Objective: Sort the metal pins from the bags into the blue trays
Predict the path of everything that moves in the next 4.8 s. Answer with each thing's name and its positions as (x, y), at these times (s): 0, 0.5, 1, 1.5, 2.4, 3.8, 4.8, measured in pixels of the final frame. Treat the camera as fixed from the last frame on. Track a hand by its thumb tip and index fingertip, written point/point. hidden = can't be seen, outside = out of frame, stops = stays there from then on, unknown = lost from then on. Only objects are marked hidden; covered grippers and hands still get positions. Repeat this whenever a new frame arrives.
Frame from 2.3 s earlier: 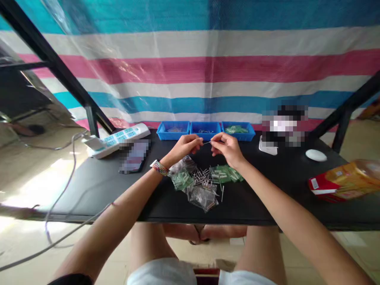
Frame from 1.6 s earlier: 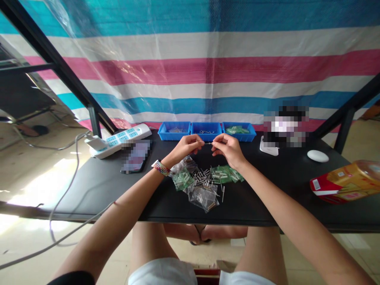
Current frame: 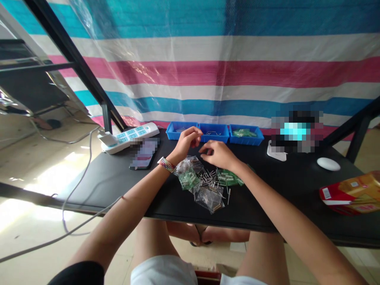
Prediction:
small clear plastic bag: hidden (197, 160) (208, 140) (205, 139) (181, 129) hidden hidden
thin metal pin: hidden hidden hidden hidden hidden (205, 149) (211, 142)
left hand: (202, 135)/(201, 136) (200, 134)/(200, 135) (211, 144)/(208, 145) (206, 132)/(206, 148) (186, 126)/(187, 127) (205, 136)/(204, 146) (211, 140)/(206, 147)
right hand: (204, 155)/(200, 155) (202, 162)/(196, 161) (211, 144)/(213, 137) (212, 141)/(211, 143) (216, 148)/(212, 149) (208, 152)/(209, 152) (212, 143)/(215, 142)

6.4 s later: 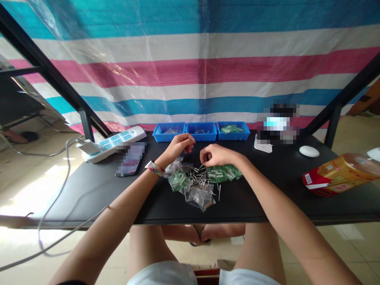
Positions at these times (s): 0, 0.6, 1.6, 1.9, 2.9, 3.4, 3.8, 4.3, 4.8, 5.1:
thin metal pin: (201, 167) (199, 144) (200, 143) (200, 141) (205, 126) hidden hidden hidden hidden hidden
thin metal pin: hidden hidden hidden hidden hidden (201, 168) (204, 159) (199, 145) (201, 141) (200, 141)
left hand: (195, 141)/(193, 144) (200, 143)/(195, 151) (198, 142)/(196, 146) (197, 139)/(194, 147) (194, 138)/(192, 138) (194, 139)/(193, 138) (195, 140)/(194, 141) (197, 141)/(190, 151) (199, 141)/(194, 145) (197, 138)/(194, 147)
right hand: (207, 167)/(202, 167) (199, 147)/(203, 144) (201, 141)/(204, 141) (202, 142)/(206, 141) (210, 133)/(210, 129) (206, 165)/(204, 165) (209, 160)/(208, 159) (201, 147)/(204, 146) (204, 140)/(206, 139) (203, 142)/(207, 140)

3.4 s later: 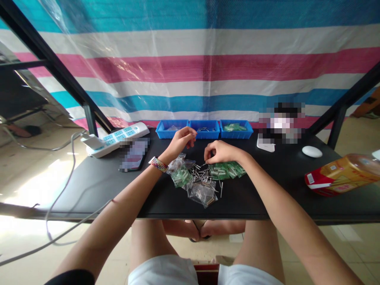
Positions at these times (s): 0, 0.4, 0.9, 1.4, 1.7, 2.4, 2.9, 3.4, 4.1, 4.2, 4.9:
thin metal pin: (203, 165) (206, 156) (201, 142) (204, 139) (203, 138) (205, 138) (209, 129) hidden hidden hidden hidden
thin metal pin: hidden hidden hidden hidden hidden hidden hidden (198, 165) (201, 142) (202, 142) (203, 139)
left hand: (197, 136)/(196, 135) (198, 137)/(197, 139) (200, 138)/(192, 148) (201, 138)/(196, 142) (200, 135)/(197, 144) (203, 139)/(196, 142) (197, 134)/(194, 136) (197, 136)/(195, 137) (200, 138)/(196, 146) (201, 138)/(196, 147) (202, 140)/(197, 141)
right hand: (208, 163)/(206, 162) (211, 157)/(210, 157) (204, 144)/(207, 143) (207, 137)/(209, 137) (206, 139)/(210, 137) (208, 138)/(210, 137) (210, 130)/(209, 130) (202, 165)/(199, 164) (206, 145)/(207, 144) (205, 145)/(207, 144) (206, 137)/(209, 137)

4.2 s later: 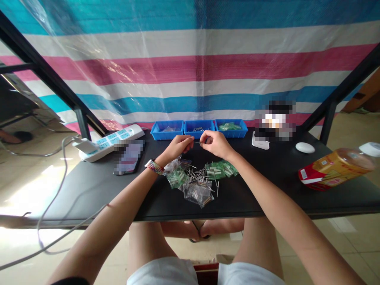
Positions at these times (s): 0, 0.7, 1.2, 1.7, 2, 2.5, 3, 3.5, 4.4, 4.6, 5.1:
thin metal pin: (197, 142) (198, 139) (198, 138) (199, 139) (198, 139) (202, 124) hidden hidden hidden hidden hidden
thin metal pin: hidden hidden hidden hidden hidden hidden (192, 166) (199, 152) (198, 139) stops
left hand: (196, 138)/(191, 148) (196, 140)/(192, 141) (195, 137)/(191, 143) (195, 141)/(192, 142) (194, 141)/(191, 142) (191, 137)/(190, 138) (191, 136)/(189, 138) (193, 139)/(193, 143) stops
right hand: (200, 145)/(202, 144) (201, 137)/(204, 137) (201, 138)/(204, 135) (202, 139)/(205, 137) (200, 140)/(204, 139) (207, 131)/(208, 128) (195, 167)/(194, 164) (204, 156)/(204, 154) (201, 138)/(205, 138) stops

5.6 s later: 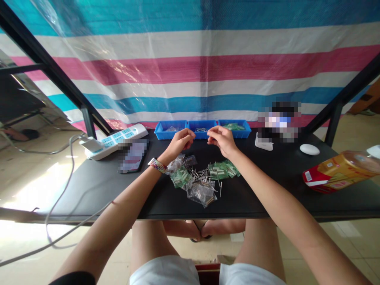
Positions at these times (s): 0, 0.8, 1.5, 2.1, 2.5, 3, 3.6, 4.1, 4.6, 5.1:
small clear plastic bag: (191, 160) (191, 161) (202, 138) (201, 143) (198, 141) (170, 129) hidden hidden hidden hidden
small clear plastic bag: hidden hidden hidden hidden hidden (183, 157) (202, 148) (200, 138) (198, 139) (189, 126)
left hand: (195, 137)/(194, 138) (195, 137)/(193, 138) (202, 142)/(197, 141) (199, 135)/(193, 144) (199, 137)/(197, 141) (175, 127)/(169, 127) (175, 129)/(171, 126) (201, 141)/(196, 141) (196, 131)/(196, 146) (187, 129)/(187, 130)
right hand: (206, 133)/(210, 133) (196, 161)/(195, 160) (201, 143)/(201, 135) (200, 138)/(203, 139) (202, 141)/(198, 139) (189, 162)/(181, 158) (206, 151)/(200, 146) (201, 143)/(202, 137) (202, 141)/(199, 144) (201, 145)/(192, 141)

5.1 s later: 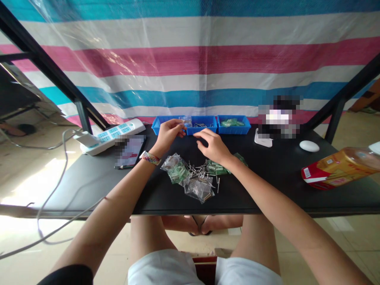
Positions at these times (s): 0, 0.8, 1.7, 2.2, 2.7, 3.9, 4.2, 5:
small clear plastic bag: (186, 122) (173, 125) (173, 123) hidden hidden hidden hidden hidden
small clear plastic bag: hidden (181, 154) (190, 150) (199, 138) (198, 136) (197, 134) (198, 135) (172, 123)
left hand: (185, 125)/(185, 126) (173, 129)/(176, 128) (167, 125)/(169, 123) (197, 143)/(200, 136) (198, 140)/(202, 128) (196, 129)/(196, 136) (198, 129)/(196, 140) (169, 120)/(169, 116)
right hand: (199, 141)/(190, 137) (184, 161)/(183, 156) (194, 152)/(192, 153) (200, 130)/(201, 138) (198, 138)/(201, 136) (201, 132)/(203, 132) (199, 133)/(198, 133) (195, 156)/(191, 152)

